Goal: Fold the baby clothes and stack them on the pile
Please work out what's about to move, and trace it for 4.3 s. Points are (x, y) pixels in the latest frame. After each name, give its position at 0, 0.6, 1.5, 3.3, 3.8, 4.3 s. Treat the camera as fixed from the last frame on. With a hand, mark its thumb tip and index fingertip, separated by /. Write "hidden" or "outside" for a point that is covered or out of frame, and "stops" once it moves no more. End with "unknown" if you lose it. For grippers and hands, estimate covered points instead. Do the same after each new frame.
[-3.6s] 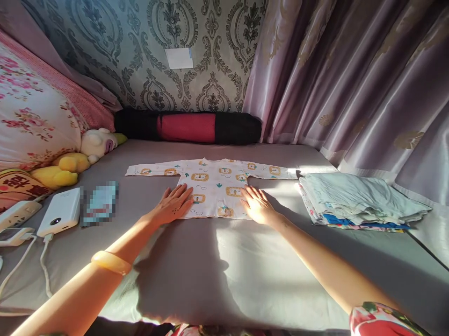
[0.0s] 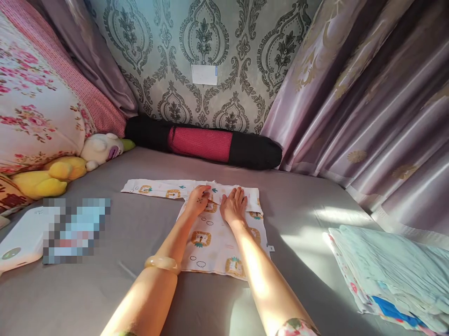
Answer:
right hand: (227, 196)/(234, 189) (238, 196)/(251, 191) (239, 196)/(243, 186) (209, 188)/(209, 184) (169, 188)/(165, 188) (153, 187)/(150, 190)

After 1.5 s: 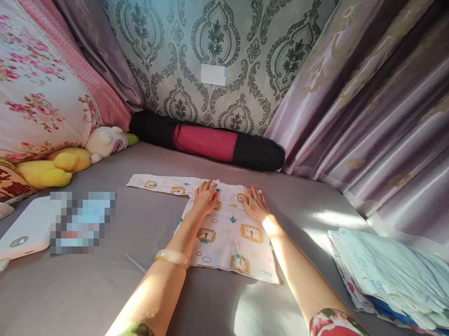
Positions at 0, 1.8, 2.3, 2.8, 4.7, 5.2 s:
left hand: (215, 194)/(217, 187) (199, 186)/(203, 180) (155, 181)/(153, 176) (141, 179)/(145, 181) (230, 183)/(237, 181) (225, 185)/(229, 182)
right hand: (243, 195)/(246, 186) (213, 187)/(212, 182) (174, 185)/(170, 185) (158, 183)/(154, 186) (244, 187)/(235, 187) (238, 191)/(239, 189)

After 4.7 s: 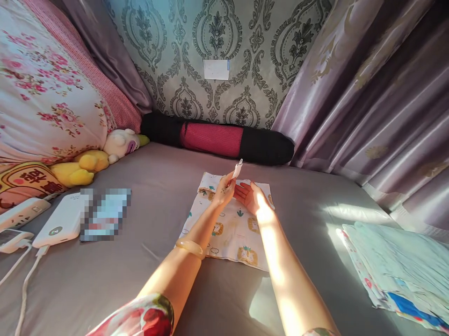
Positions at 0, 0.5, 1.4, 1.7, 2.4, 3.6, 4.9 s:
left hand: (236, 178)/(243, 175) (232, 180)/(236, 177) (204, 193)/(212, 181) (226, 186)/(231, 179) (224, 186)/(217, 179) (224, 186)/(219, 180) (233, 193)/(231, 184)
right hand: (251, 181)/(242, 182) (245, 186)/(246, 184) (256, 193)/(259, 192) (243, 187)/(240, 179) (243, 191)/(246, 183) stops

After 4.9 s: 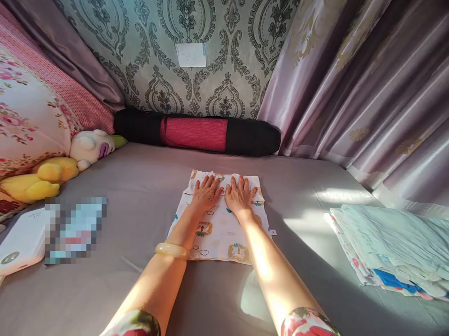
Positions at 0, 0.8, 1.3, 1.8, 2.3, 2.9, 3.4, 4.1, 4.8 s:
white baby shirt with lion print: (222, 215) (222, 215) (222, 215) (222, 215) (222, 215) (223, 218) (223, 213) (225, 194) (227, 188)
left hand: (221, 189)/(219, 180) (203, 195)/(204, 184) (219, 233)/(224, 215) (217, 253)/(223, 230) (205, 260)/(213, 242) (162, 257)/(177, 256) (173, 239)/(177, 240) (189, 182)/(193, 180) (195, 173)/(197, 172)
right hand: (229, 186)/(232, 178) (245, 194)/(246, 185) (228, 224)/(225, 209) (225, 246)/(219, 224) (231, 259)/(226, 236) (280, 263)/(263, 256) (274, 249)/(263, 247) (264, 191)/(261, 195) (262, 181)/(259, 182)

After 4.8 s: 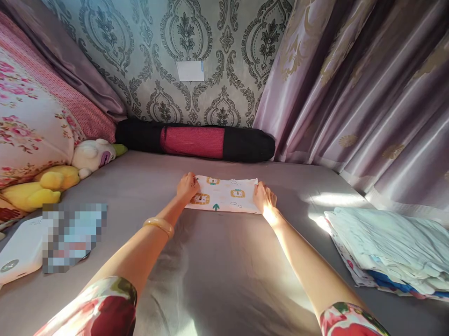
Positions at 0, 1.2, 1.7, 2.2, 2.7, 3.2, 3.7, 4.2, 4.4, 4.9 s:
left hand: (194, 179)/(195, 178) (219, 191)/(221, 184) (215, 191)/(210, 182) (200, 187)/(195, 181) (207, 186)/(203, 179) (208, 187)/(204, 181) (216, 191)/(212, 183) (223, 194)/(224, 186) (222, 194)/(223, 186) (191, 188)/(189, 183)
right hand: (258, 186)/(256, 187) (223, 193)/(221, 185) (227, 192)/(229, 184) (241, 190)/(247, 184) (237, 188)/(240, 181) (236, 189)/(239, 182) (233, 191)/(234, 183) (227, 192)/(226, 184) (227, 193)/(227, 184) (212, 191)/(214, 182)

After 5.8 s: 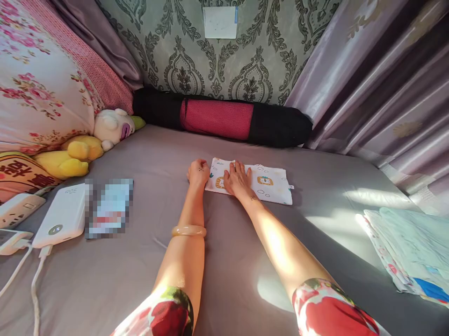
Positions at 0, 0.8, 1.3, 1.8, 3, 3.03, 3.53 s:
left hand: (204, 165)/(207, 163) (200, 162)/(203, 161) (203, 160)/(206, 159) (221, 174)/(228, 162) (229, 173)/(232, 168) stops
right hand: (226, 171)/(230, 163) (209, 170)/(212, 161) (208, 172)/(210, 161) (223, 178)/(225, 165) (253, 178)/(253, 169) (253, 178)/(253, 169) (263, 178)/(265, 170)

